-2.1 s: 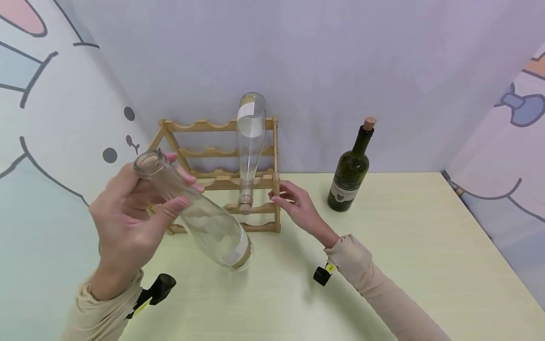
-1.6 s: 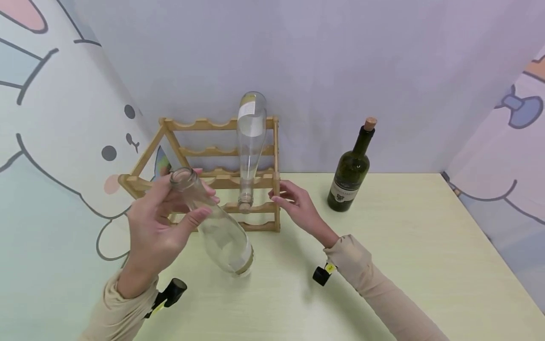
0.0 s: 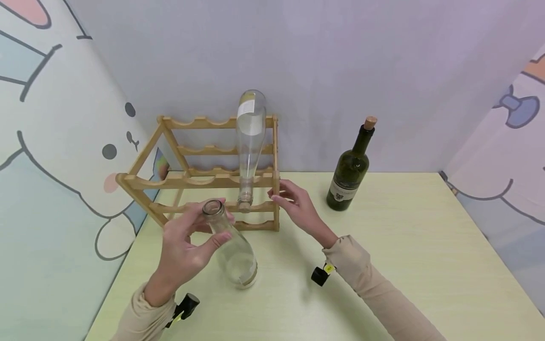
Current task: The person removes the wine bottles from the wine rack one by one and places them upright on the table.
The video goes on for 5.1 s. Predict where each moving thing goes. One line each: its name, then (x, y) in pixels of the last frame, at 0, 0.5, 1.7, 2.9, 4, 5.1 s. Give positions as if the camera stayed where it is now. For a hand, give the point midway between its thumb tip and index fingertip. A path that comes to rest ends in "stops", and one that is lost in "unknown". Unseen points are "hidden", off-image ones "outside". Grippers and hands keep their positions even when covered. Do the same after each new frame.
clear glass bottle without cork: (234, 251) (235, 252) (232, 252) (232, 252) (232, 252) (247, 252)
left hand: (225, 220) (229, 221) (197, 212) (121, 186) (128, 171) (129, 171)
right hand: (270, 192) (270, 191) (276, 195) (267, 226) (222, 243) (244, 259)

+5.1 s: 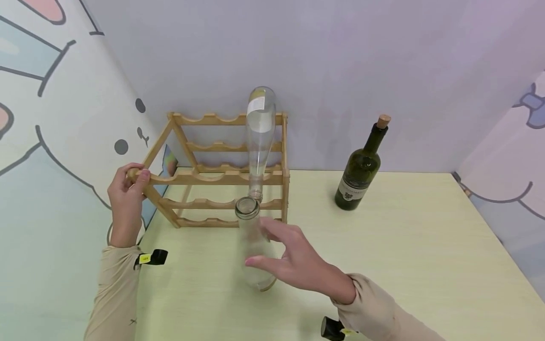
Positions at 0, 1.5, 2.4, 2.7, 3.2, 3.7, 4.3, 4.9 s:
clear glass bottle without cork: (256, 250) (326, 230) (367, 218) (379, 214) (391, 203) (395, 191) (399, 180) (397, 173)
right hand: (253, 257) (325, 225) (376, 207) (391, 200) (405, 190) (412, 176) (416, 160) (411, 153)

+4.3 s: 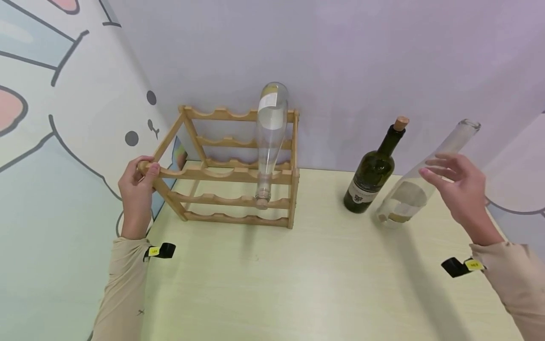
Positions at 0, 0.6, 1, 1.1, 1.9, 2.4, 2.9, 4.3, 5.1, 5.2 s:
left hand: (150, 160) (150, 160) (150, 161) (150, 160) (150, 161) (147, 163) (137, 162) (191, 165) (228, 173) (232, 174)
right hand: (434, 165) (429, 157) (429, 155) (428, 155) (439, 161) (450, 167) (433, 174) (355, 182) (312, 186) (308, 186)

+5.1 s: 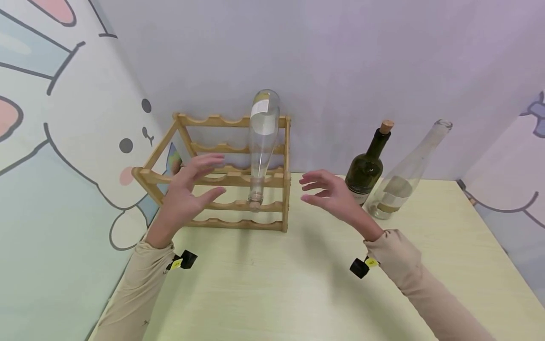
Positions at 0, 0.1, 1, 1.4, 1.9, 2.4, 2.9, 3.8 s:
clear glass bottle with cork: (262, 140) (262, 140) (262, 140) (263, 140) (264, 141) (263, 137) (258, 139) (235, 138)
left hand: (221, 177) (225, 177) (257, 177) (265, 181) (263, 174) (261, 165) (263, 162) (233, 146)
right hand: (303, 188) (300, 188) (279, 198) stops

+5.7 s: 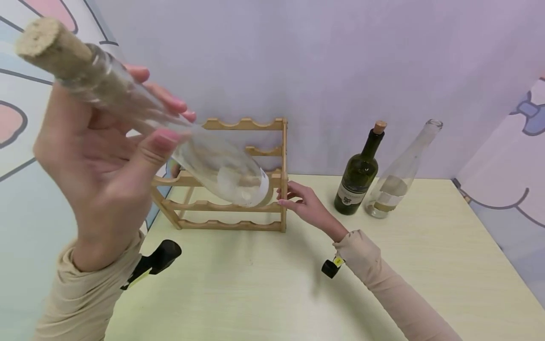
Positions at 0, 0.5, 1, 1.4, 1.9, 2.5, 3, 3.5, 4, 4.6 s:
clear glass bottle with cork: hidden hidden hidden (248, 208) (254, 214) (260, 224) (263, 229) (265, 232) stops

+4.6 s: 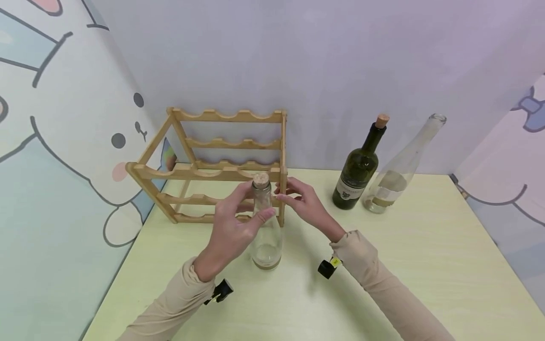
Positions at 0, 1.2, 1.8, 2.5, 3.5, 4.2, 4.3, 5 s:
clear glass bottle with cork: (266, 231) (264, 231) (264, 231) (266, 230) (302, 232) (338, 232) (344, 232) (386, 224)
left hand: (271, 199) (175, 163) (136, 159) (144, 164) stops
right hand: (276, 192) (293, 207) (274, 216) (254, 219) (298, 222) (343, 219) (350, 219) (400, 211)

